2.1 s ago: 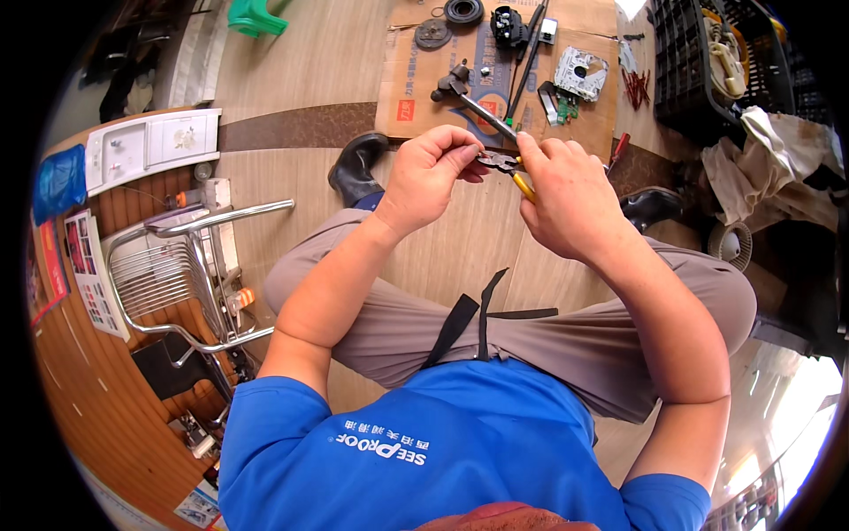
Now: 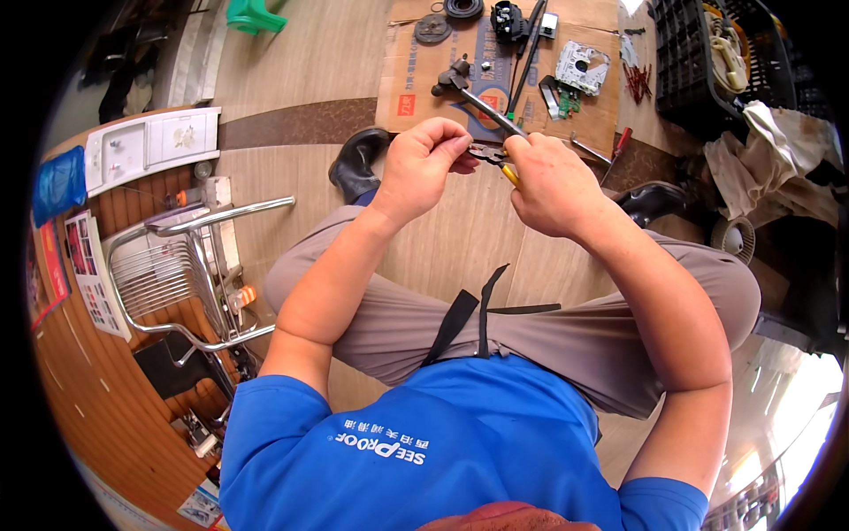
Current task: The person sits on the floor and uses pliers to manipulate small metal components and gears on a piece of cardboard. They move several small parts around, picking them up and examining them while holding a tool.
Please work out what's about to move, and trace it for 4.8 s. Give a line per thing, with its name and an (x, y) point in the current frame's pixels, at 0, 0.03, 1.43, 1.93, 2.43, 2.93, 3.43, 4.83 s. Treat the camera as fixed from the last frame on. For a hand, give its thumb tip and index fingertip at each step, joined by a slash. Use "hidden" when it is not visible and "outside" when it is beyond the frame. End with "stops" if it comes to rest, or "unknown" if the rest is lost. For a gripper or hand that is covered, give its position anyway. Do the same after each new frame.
left hand: (464, 138)/(470, 141) (465, 137)/(471, 141) (460, 126)/(467, 132) (455, 123)/(463, 129) (456, 123)/(465, 128) (461, 123)/(469, 131) (453, 126)/(465, 136) (461, 130)/(471, 144)
right hand: (526, 178)/(524, 161) (526, 178)/(525, 160) (525, 176)/(523, 155) (525, 174)/(523, 147) (526, 175)/(524, 146) (525, 176)/(527, 148) (530, 169)/(527, 136) (535, 169)/(519, 123)

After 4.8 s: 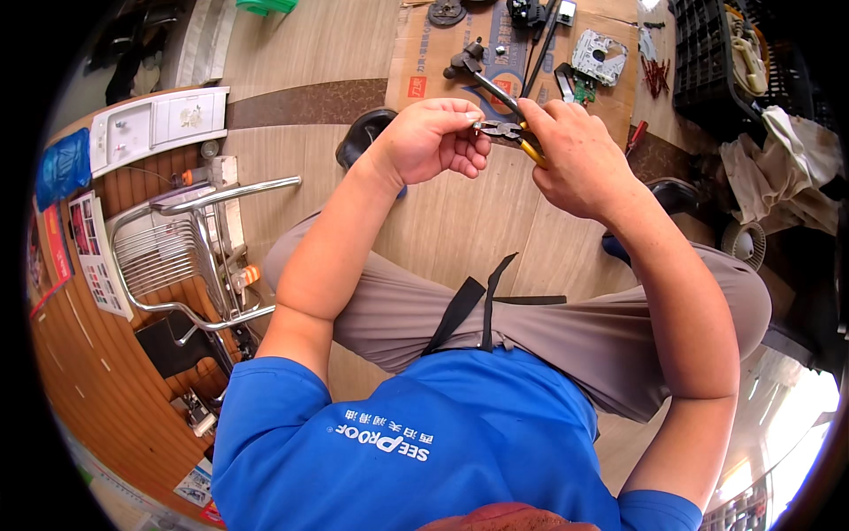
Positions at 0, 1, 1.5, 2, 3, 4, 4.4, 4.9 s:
small metal component: (476, 125) (479, 115) (480, 120) (484, 118) (483, 108) (492, 108) stops
left hand: (471, 111)/(481, 125) (470, 105)/(481, 119) (471, 109)/(482, 124) (475, 107)/(483, 126) (473, 100)/(479, 116) (481, 110)/(497, 119) stops
right hand: (547, 154)/(532, 107) (547, 152)/(541, 108) (548, 154)/(541, 109) (550, 153)/(546, 112) (532, 159)/(544, 131) (539, 153)/(547, 125) stops

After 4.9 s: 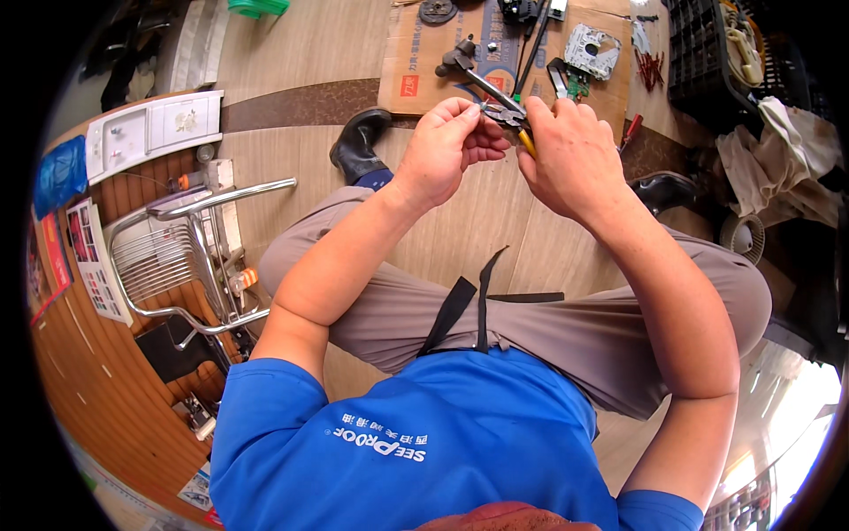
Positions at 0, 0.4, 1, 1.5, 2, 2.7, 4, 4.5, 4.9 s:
left hand: (472, 106)/(488, 116) (475, 114)/(487, 125) (470, 117)/(481, 127) (456, 110)/(464, 121) (462, 109)/(474, 117) (470, 108)/(483, 117) (463, 98)/(476, 110) (465, 89)/(487, 88) (469, 93)/(488, 91)
right hand: (536, 148)/(543, 120) (534, 151)/(542, 126) (537, 145)/(539, 135) (543, 134)/(545, 121) (536, 147)/(539, 122) (539, 146)/(544, 119) (533, 147)/(536, 137) stops

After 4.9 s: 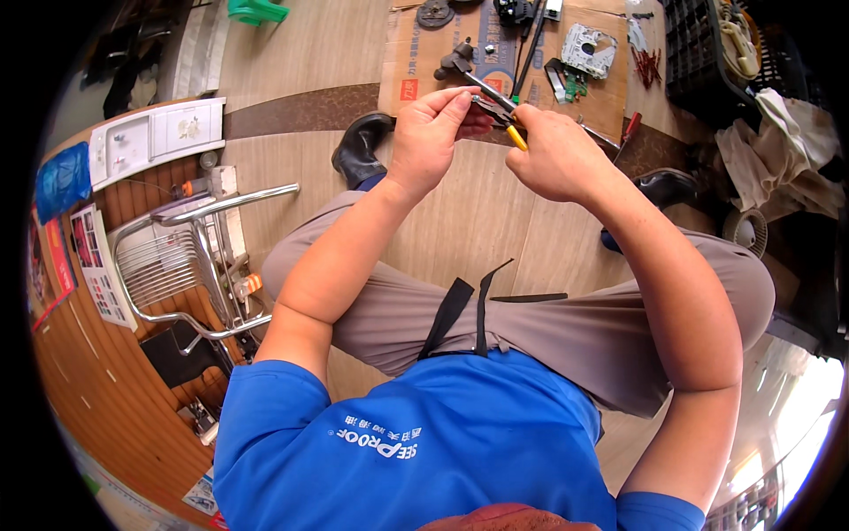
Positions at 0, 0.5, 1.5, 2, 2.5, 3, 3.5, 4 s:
small metal component: (475, 98) (480, 105) (472, 92) (478, 103) (479, 104) (479, 106) (478, 107) (478, 115)
left hand: (463, 94)/(482, 91) (475, 106)/(481, 92) (460, 88)/(479, 90) (465, 91)/(481, 103) (470, 93)/(479, 105) (472, 95)/(480, 108) (472, 97)/(477, 107) (471, 107)/(477, 115)
right hand: (523, 148)/(529, 134) (517, 154)/(527, 146) (529, 143)/(535, 129) (549, 126)/(543, 104) (548, 124)/(542, 104) (544, 119)/(542, 105) (538, 118)/(539, 107) (533, 123)/(538, 122)

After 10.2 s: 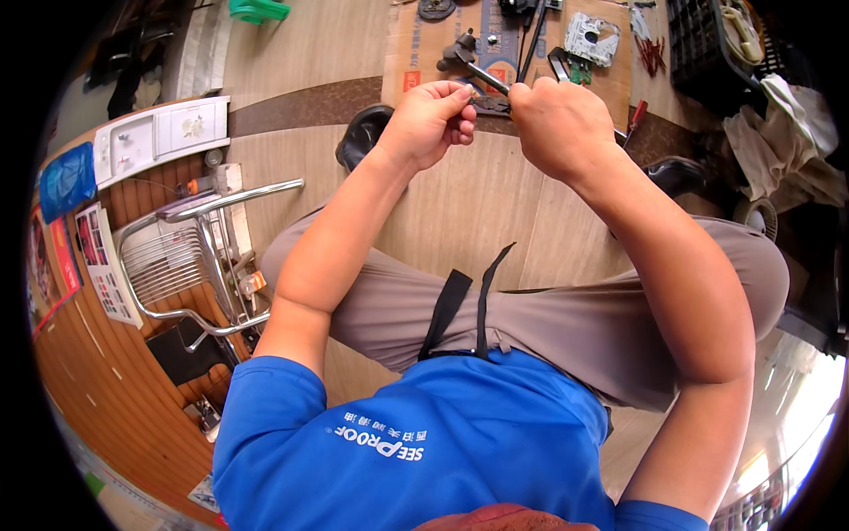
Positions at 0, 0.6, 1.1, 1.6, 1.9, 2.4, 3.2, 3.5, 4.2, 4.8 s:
yellow-handled pliers: (508, 108) (504, 104) (504, 109) (502, 101) (504, 101) (512, 93) (503, 89) (509, 85) (503, 73) (501, 83)
small metal component: (474, 93) (468, 92) (471, 95) (466, 92) (469, 90) (465, 88) (459, 72) (461, 72) (462, 76) (493, 85)
left hand: (465, 86)/(468, 97) (461, 82)/(463, 93) (464, 87)/(468, 99) (457, 84)/(467, 92) (461, 83)/(471, 92) (457, 79)/(467, 85) (444, 66)/(462, 66) (445, 67)/(462, 64) (447, 69)/(466, 68) (478, 83)/(496, 84)
right hand: (535, 113)/(535, 109) (528, 109)/(528, 98) (534, 117)/(534, 112) (526, 108)/(524, 96) (534, 108)/(526, 90) (533, 101)/(538, 92) (506, 113)/(521, 89) (512, 108)/(519, 76) (505, 78)/(502, 105) (504, 59)/(508, 79)

